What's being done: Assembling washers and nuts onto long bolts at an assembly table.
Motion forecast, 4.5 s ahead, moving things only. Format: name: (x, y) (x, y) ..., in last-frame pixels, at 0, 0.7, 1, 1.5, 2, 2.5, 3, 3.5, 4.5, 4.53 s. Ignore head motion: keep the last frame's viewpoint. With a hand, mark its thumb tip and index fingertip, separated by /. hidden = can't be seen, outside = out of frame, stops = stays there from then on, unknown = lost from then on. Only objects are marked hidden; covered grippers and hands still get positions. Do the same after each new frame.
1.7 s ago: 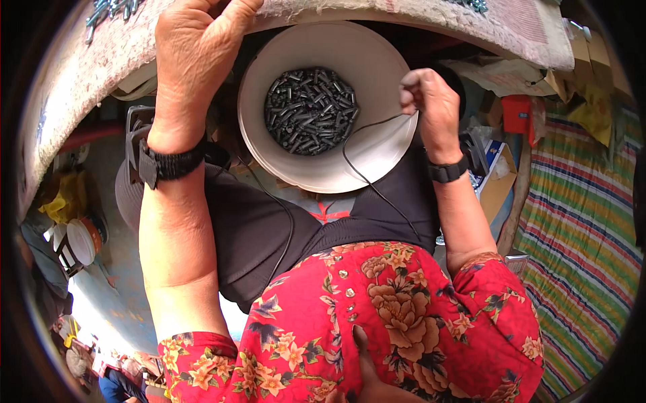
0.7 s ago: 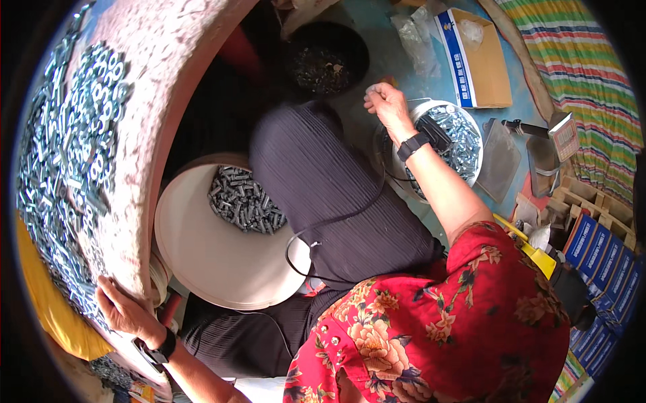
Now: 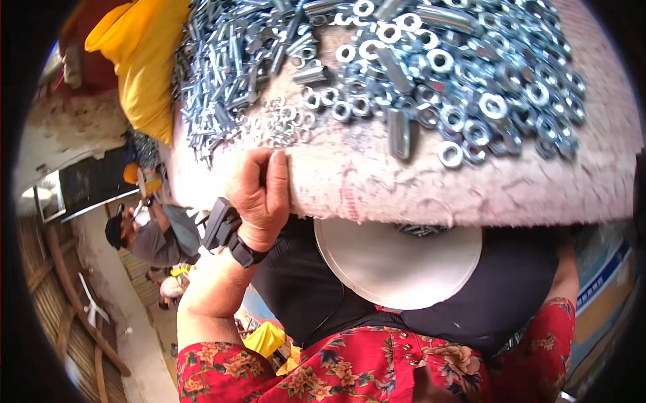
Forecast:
handful of flat washers: hidden hidden hidden hidden (584, 247) (548, 254) (265, 134) (264, 129) (273, 120) (273, 120)
left hand: (275, 154)/(275, 157) (277, 164)/(273, 167) (277, 166)/(272, 166) (282, 161)/(276, 163) (303, 148)/(270, 118) (311, 176)/(278, 120) (288, 173)/(243, 135) (273, 157)/(248, 127) (223, 127)/(214, 122) (217, 129)/(208, 125)

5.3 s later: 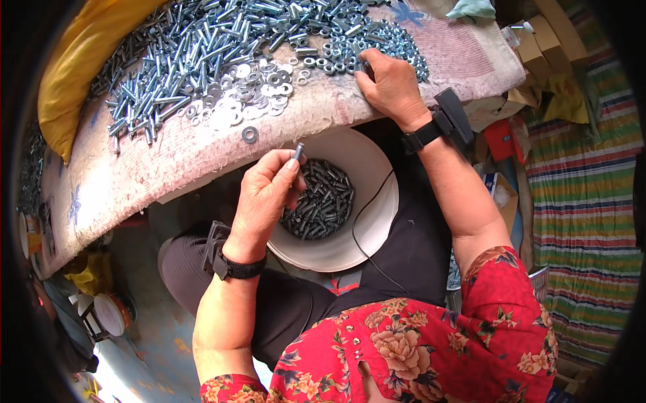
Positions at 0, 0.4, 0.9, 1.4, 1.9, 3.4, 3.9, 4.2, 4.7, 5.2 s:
long steel bolt: (298, 153) (304, 154) (292, 181) (238, 160) (285, 159) (298, 148) (301, 138) (288, 133) (304, 146) (302, 139)
steel sleeve: (367, 69) (342, 118) (296, 175) (238, 160) (285, 159) (297, 149) (301, 141) (289, 137) (304, 148) (301, 143)
flat washer: (250, 135) (250, 135) (250, 135) (249, 135) (282, 149) (300, 144) (302, 134) (286, 127) (306, 142) (303, 137)
small spring washer: hidden hidden hidden hidden hidden hidden hidden (298, 70) (306, 139) (305, 134)
left hand: (296, 161)/(304, 161) (302, 165)/(308, 158) (300, 178)/(296, 156) (245, 171)/(250, 153) (292, 169)/(298, 153) (302, 156)/(304, 141) (302, 154)/(305, 143) (291, 147)/(296, 135) (306, 154)/(310, 140) (303, 151)/(303, 139)
right hand: (357, 70)/(363, 58) (352, 121)/(342, 102) (303, 163)/(316, 163) (254, 142)/(255, 132) (294, 148)/(290, 138) (308, 139)/(311, 136) (300, 100)/(310, 99) (303, 78)/(302, 73) (318, 141)/(313, 132) (333, 71)/(334, 61)

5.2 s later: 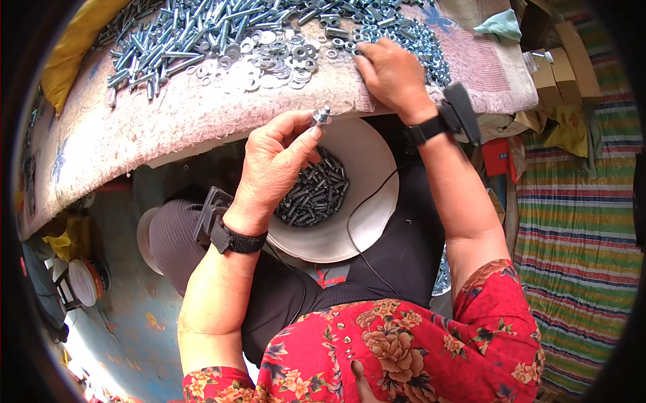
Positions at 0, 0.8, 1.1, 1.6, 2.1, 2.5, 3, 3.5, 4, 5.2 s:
long steel bolt: (319, 120) (320, 135) (315, 141) (317, 144) (318, 153) (323, 144) (318, 154) (324, 151) (319, 153) (332, 164)
steel sleeve: (317, 124) (318, 138) (312, 143) (315, 146) (314, 155) (320, 147) (316, 155) (320, 154) (316, 156) (328, 166)
flat washer: (321, 118) (325, 132) (321, 138) (322, 141) (324, 152) (326, 142) (324, 151) (329, 148) (323, 150) (337, 162)
small spring washer: (323, 115) (326, 130) (326, 133) (324, 139) (326, 139) (328, 140) (330, 143) (331, 146) (325, 148) (340, 160)
hex nut: (358, 51) (332, 126) (329, 132) (328, 137) (329, 150) (334, 136) (332, 147) (339, 141) (337, 141) (350, 155)
left hand: (319, 132)/(320, 119) (320, 147)/(323, 136) (319, 146)/(318, 130) (317, 154)/(317, 141) (322, 164)/(320, 151) (322, 159)/(323, 147) (321, 162)/(321, 148) (321, 166)/(319, 152) (320, 167)/(320, 155) (324, 173)/(326, 159)
right hand: (359, 58)/(362, 48) (339, 131)/(329, 119) (334, 135)/(346, 130) (333, 147)/(326, 129) (332, 146)/(356, 147) (334, 147)/(324, 126) (328, 152)/(348, 146) (326, 151)/(349, 154) (330, 147)/(340, 138) (358, 138)/(357, 145)

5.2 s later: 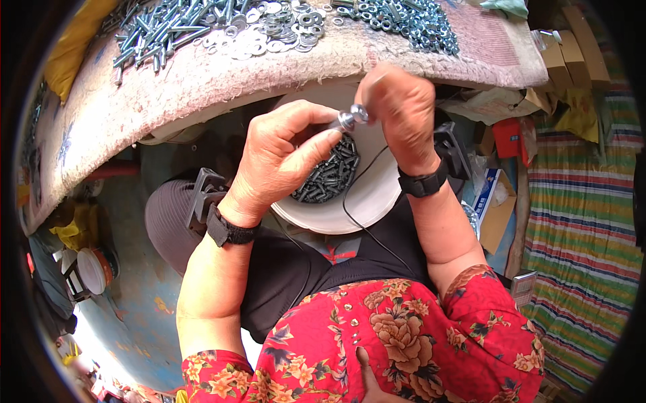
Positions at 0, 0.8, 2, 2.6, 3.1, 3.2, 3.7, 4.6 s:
long steel bolt: (341, 123) (335, 138) hidden hidden hidden hidden hidden hidden
steel sleeve: (337, 125) (331, 140) hidden hidden hidden hidden hidden hidden
hex nut: (359, 114) (344, 132) hidden hidden hidden hidden hidden hidden
long steel bolt: hidden hidden hidden (301, 85) (314, 93) (318, 97) (313, 123) (291, 90)
steel sleeve: hidden hidden outside outside (340, 72) (343, 76) (316, 118) (288, 94)
left hand: (332, 132)/(334, 118) (333, 147)/(333, 138) (184, 35)/(179, 35) (294, 102)/(300, 96) (303, 109)/(308, 100) (307, 112)/(312, 104) (317, 130)/(316, 96) (297, 108)/(294, 88)
right hand: (367, 90)/(366, 102) (344, 130)/(356, 127) (367, 129)/(376, 133) (337, 3)/outside (357, 78)/(342, 59) (356, 82)/(344, 59) (321, 103)/(321, 79) (338, 19)/(341, 20)

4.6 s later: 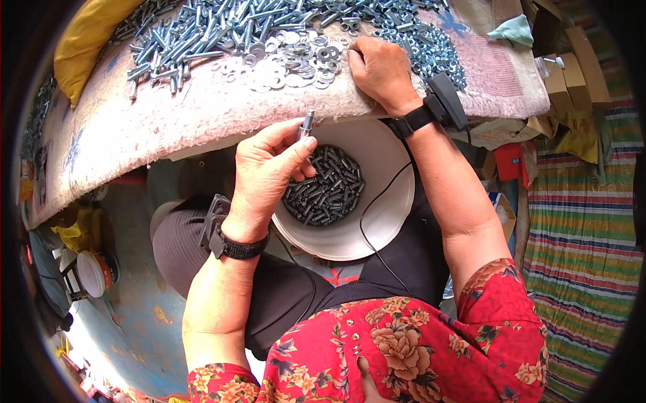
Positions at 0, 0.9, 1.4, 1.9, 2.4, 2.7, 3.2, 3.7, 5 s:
long steel bolt: (307, 126) (316, 115) (338, 107) (347, 117) (330, 119) (328, 123) (341, 122) (340, 136) (338, 147)
steel sleeve: (305, 131) (314, 121) (336, 114) (345, 122) (326, 126) (324, 131) (337, 128) hidden hidden
flat washer: hidden (341, 78) (338, 106) (351, 113) (330, 118) (329, 123) (341, 122) (344, 135) (343, 145)
small spring washer: hidden hidden hidden (356, 107) (332, 115) (330, 120) (343, 119) hidden hidden
hex nut: hidden hidden hidden hidden hidden (361, 46) (353, 112) (348, 133) (347, 145)
left hand: (312, 144)/(309, 123) (323, 131)/(322, 115) (345, 128)/(343, 110) (346, 135)/(344, 113) (335, 138)/(334, 120) (332, 143)/(330, 125) (337, 134)/(340, 123) (343, 144)/(344, 131) (338, 156)/(339, 141)
right hand: (352, 52)/(354, 53) (349, 80)/(351, 75) (370, 105)/(371, 95) (364, 92)/(359, 99) (362, 91)/(356, 80) (354, 47)/(360, 38) (362, 118)/(351, 98) (352, 127)/(377, 125) (347, 139)/(377, 150)

